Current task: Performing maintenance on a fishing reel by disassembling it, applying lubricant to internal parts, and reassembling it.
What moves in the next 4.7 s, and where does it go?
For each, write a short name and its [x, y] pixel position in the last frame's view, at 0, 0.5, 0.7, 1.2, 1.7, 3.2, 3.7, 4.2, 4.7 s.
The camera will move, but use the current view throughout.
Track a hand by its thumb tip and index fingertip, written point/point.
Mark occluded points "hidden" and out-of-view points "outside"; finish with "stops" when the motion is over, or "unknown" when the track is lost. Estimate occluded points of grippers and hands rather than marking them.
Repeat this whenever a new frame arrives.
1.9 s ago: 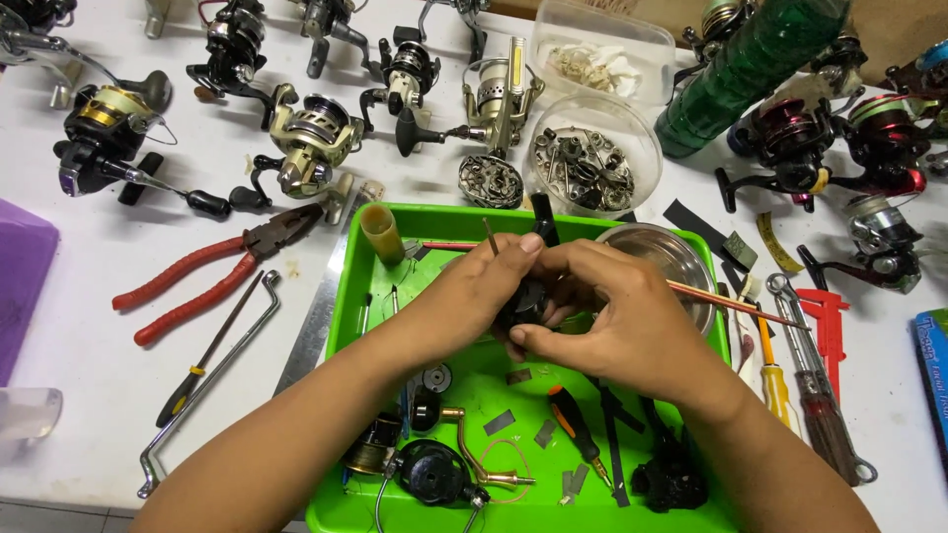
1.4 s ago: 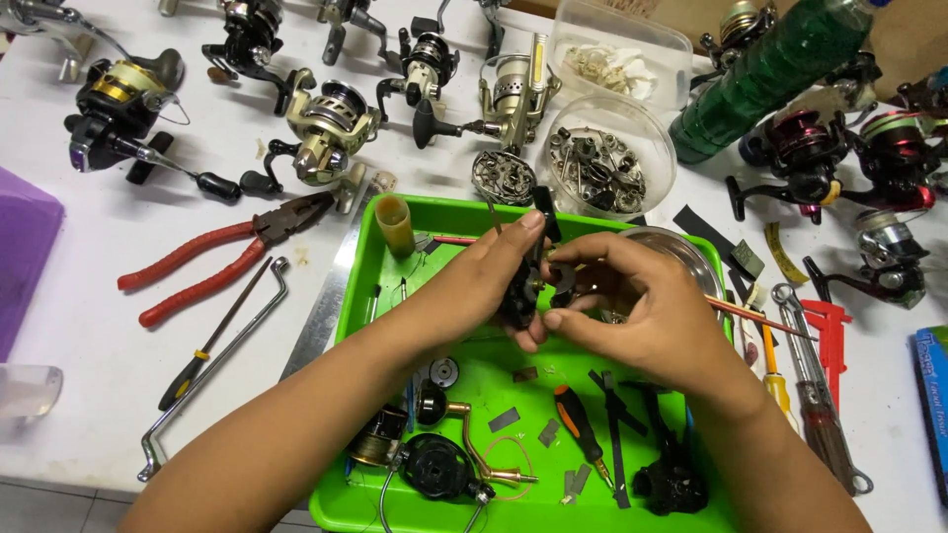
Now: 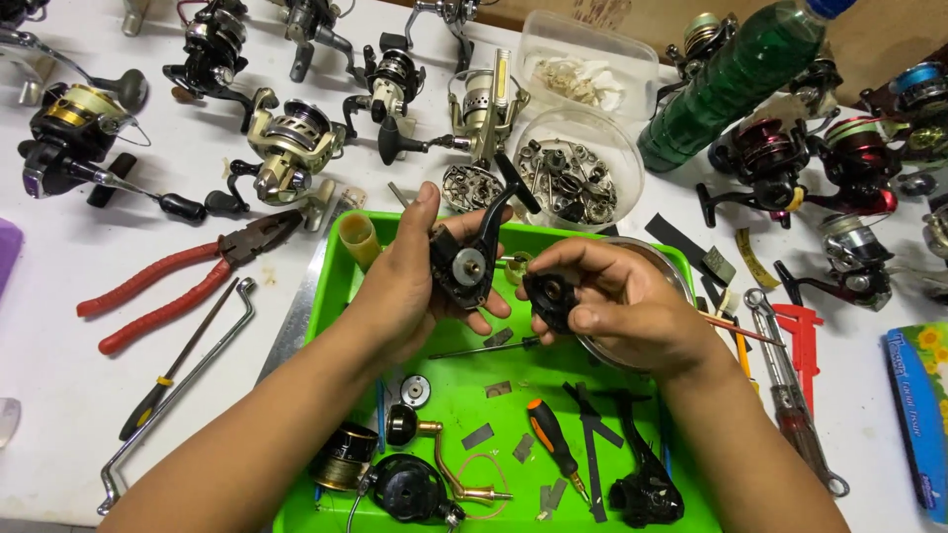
black reel body with silver gear: [467, 264] [469, 247] [464, 238] [459, 223] [447, 328] hidden [423, 353] stops
black reel side cover: [550, 299] [526, 312] [522, 314] [572, 265] [568, 288] [533, 314] [523, 271] [507, 275] [503, 279]
small metal ball bearing: hidden hidden hidden hidden hidden [526, 308] [514, 266] [497, 268] [493, 274]
left hand: [429, 191]/[509, 219] [424, 187]/[473, 203] [440, 196]/[456, 201] [458, 239]/[433, 160] [454, 344]/[429, 258] [515, 328]/[519, 262] [526, 288]/[545, 251] [510, 291]/[531, 250] [502, 293]/[526, 253]
right hand: [576, 319]/[535, 269] [518, 346]/[499, 287] [514, 343]/[502, 286] [553, 284]/[568, 232] [559, 319]/[561, 251] [522, 337]/[532, 273] [586, 290]/[618, 231] [819, 392]/[829, 362] [626, 293]/[632, 278]

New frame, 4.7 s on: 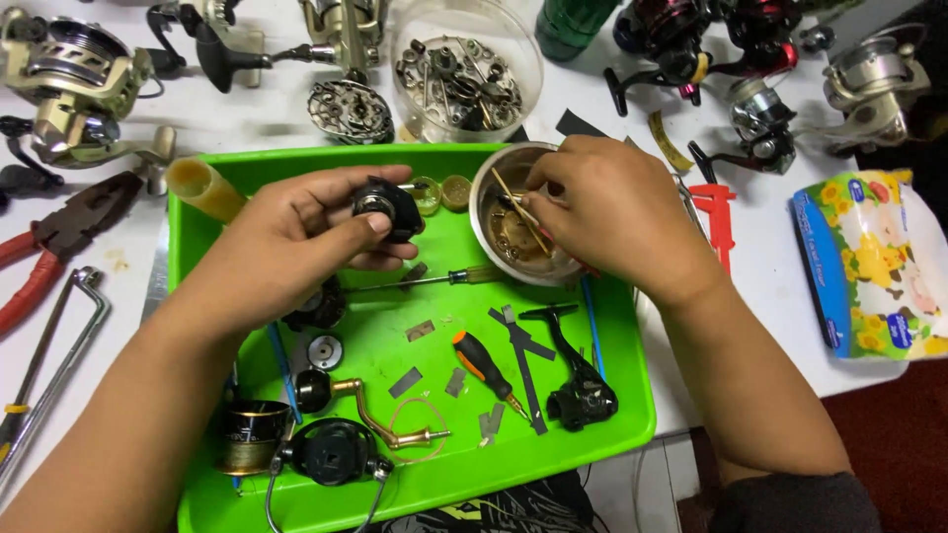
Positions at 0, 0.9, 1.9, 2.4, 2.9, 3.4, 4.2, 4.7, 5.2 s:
black reel side cover: [387, 209] [391, 213] [398, 223] [387, 219] [386, 208] [384, 202] [386, 216] [282, 124] [276, 164]
thin wooden stick: [515, 204] [554, 115] [439, 210] [434, 223] [445, 193] [627, 178] [568, 295] hidden hidden
left hand: [385, 225]/[410, 174] [396, 232]/[415, 197] [406, 234]/[428, 214] [406, 234]/[410, 226] [397, 228]/[411, 206] [389, 229]/[413, 175] [393, 246]/[418, 191] [311, 148]/[264, 85] [320, 168]/[305, 134]
right hand: [533, 201]/[539, 184] [569, 113]/[551, 73] [408, 217]/[391, 206] [399, 224]/[387, 215] [413, 207]/[405, 194] [602, 222]/[591, 161] [586, 333]/[590, 286] [404, 250]/[404, 246] [401, 226]/[395, 209]

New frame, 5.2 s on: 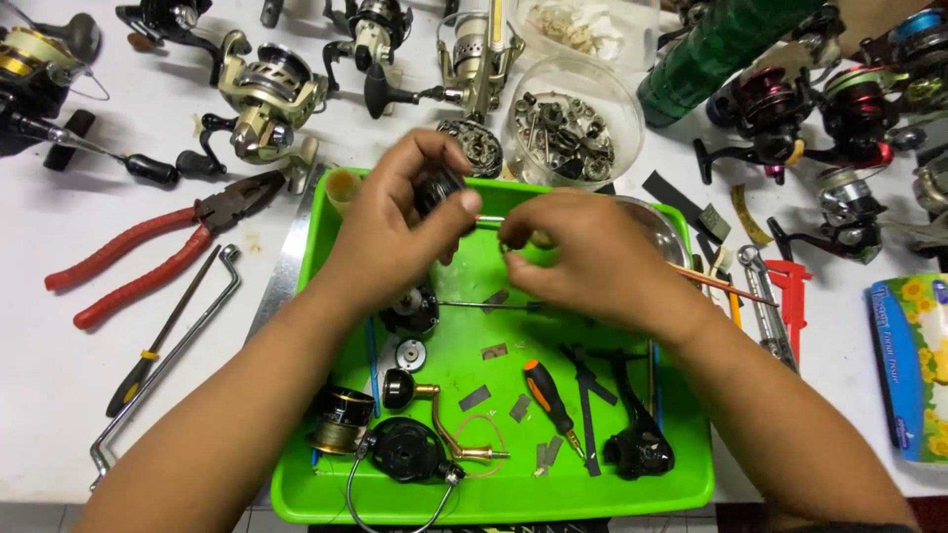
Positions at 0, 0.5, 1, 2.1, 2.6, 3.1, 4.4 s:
black reel side cover: [440, 192] [530, 282] [524, 281] [538, 265] [515, 253] [498, 254] [550, 213]
small metal ball bearing: hidden [578, 234] [578, 233] [568, 250] [542, 260] [533, 268] hidden
left hand: [475, 201]/[467, 171] [533, 305]/[576, 236] [531, 303]/[572, 237] [530, 292]/[558, 246] [533, 270]/[528, 265] [525, 268]/[522, 267] [489, 241]/[507, 194]
right hand: [511, 258]/[508, 242] [588, 247]/[584, 219] [576, 250]/[583, 222] [570, 254]/[574, 226] [540, 265]/[542, 242] [531, 268]/[539, 256] [631, 255]/[634, 234]

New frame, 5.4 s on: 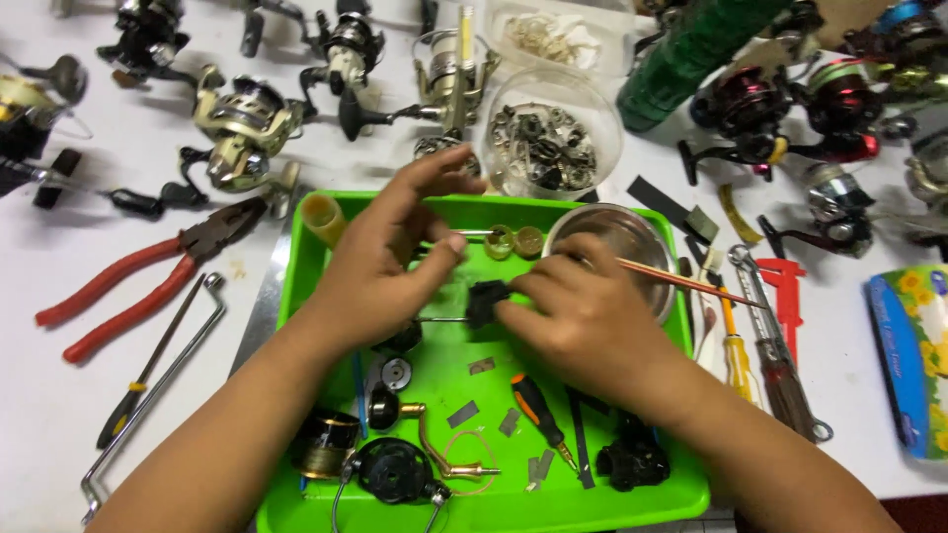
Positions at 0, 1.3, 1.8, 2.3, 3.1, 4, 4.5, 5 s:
green plastic bottle: [692, 59] outside outside [940, 438] [898, 429] [876, 408] [831, 409] [805, 402]
left hand: [461, 237]/[465, 151] [881, 29]/outside unknown
right hand: [512, 296]/[512, 308] outside [864, 322]/outside [753, 352]/[838, 252] [740, 367]/[782, 265] [726, 344]/[792, 247] [711, 365]/[742, 269] [696, 366]/[725, 281]

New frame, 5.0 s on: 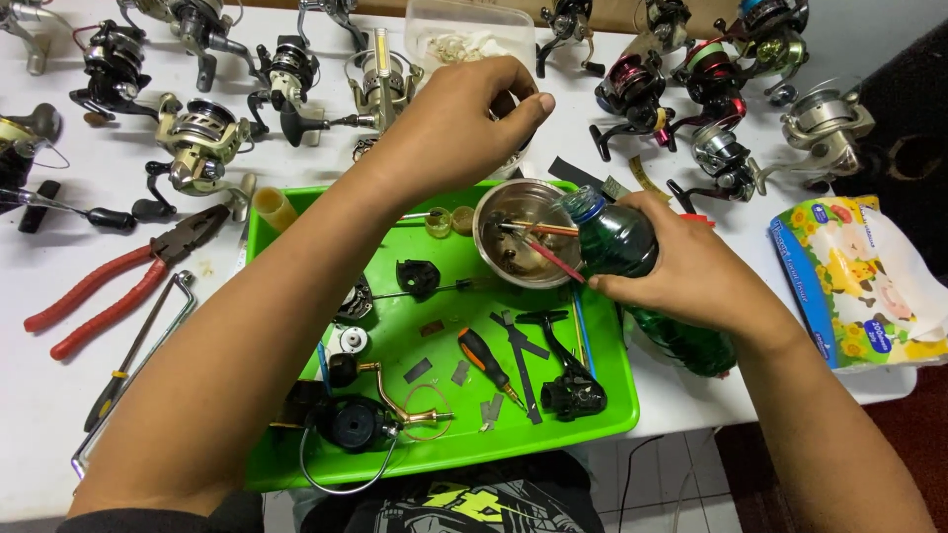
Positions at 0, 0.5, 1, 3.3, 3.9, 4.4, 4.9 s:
green plastic bottle: [649, 278] [643, 278] [642, 280] hidden [623, 2] [582, 32] [557, 80]
left hand: [549, 101]/[529, 112] [554, 112]/[532, 123] [557, 120]/[536, 126] [496, 4]/[476, 7] unknown

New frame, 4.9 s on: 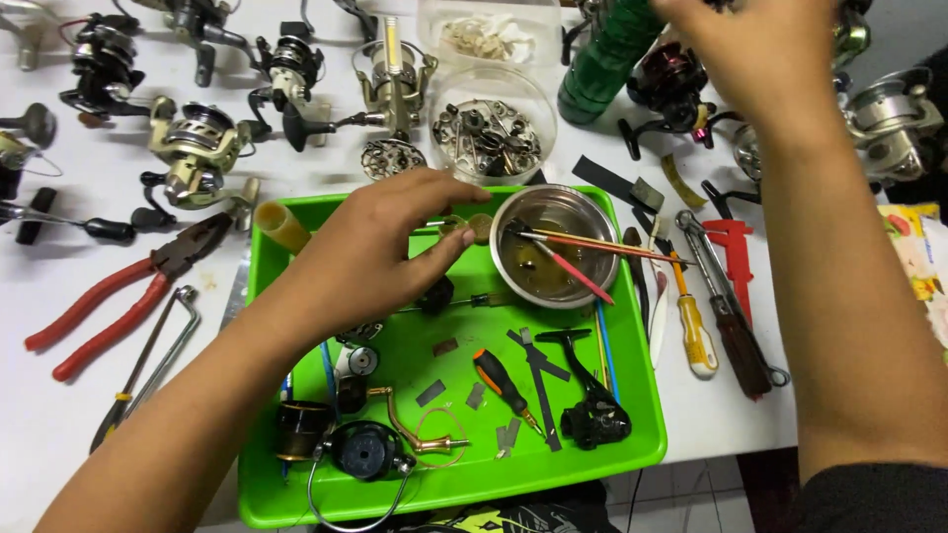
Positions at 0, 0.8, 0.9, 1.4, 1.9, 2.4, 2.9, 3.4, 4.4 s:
short pink-red brush: [572, 269] [565, 262] [564, 257] [568, 218] [581, 244] [621, 235] [572, 230] [512, 267] [512, 267]
left hand: [473, 236]/[488, 202] [483, 287]/[516, 257] [484, 293]/[516, 261] [479, 293]/[507, 263] [473, 288]/[501, 259] [472, 269]/[491, 247] [442, 179]/[457, 155] [392, 143]/[399, 107] [293, 114]/[323, 104]

